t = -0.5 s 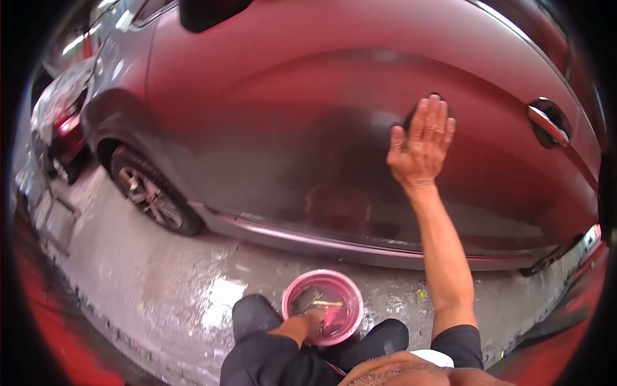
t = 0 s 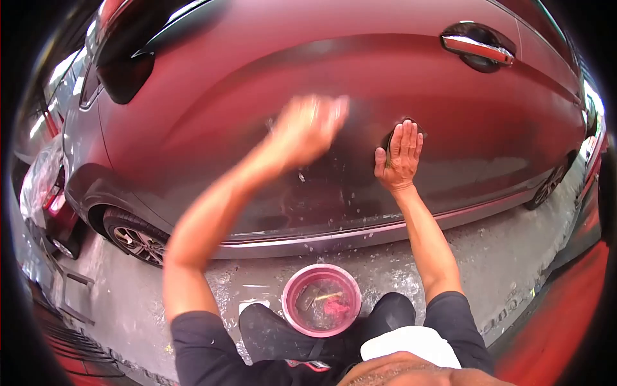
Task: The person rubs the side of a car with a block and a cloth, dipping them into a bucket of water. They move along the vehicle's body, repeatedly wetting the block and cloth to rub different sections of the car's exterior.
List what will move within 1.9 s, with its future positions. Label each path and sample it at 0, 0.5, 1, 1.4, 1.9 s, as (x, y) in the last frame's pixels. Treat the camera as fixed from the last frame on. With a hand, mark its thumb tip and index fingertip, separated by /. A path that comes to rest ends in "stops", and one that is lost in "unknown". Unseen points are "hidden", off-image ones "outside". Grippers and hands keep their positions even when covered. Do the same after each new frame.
dark sanding block: (400, 141) (401, 142) (401, 142) (400, 142) (482, 125)
left hand: (347, 110)/(333, 119) (258, 52)/(247, 13) (440, 106)/(444, 78) (230, 147)/(222, 116) (210, 130)/(201, 97)

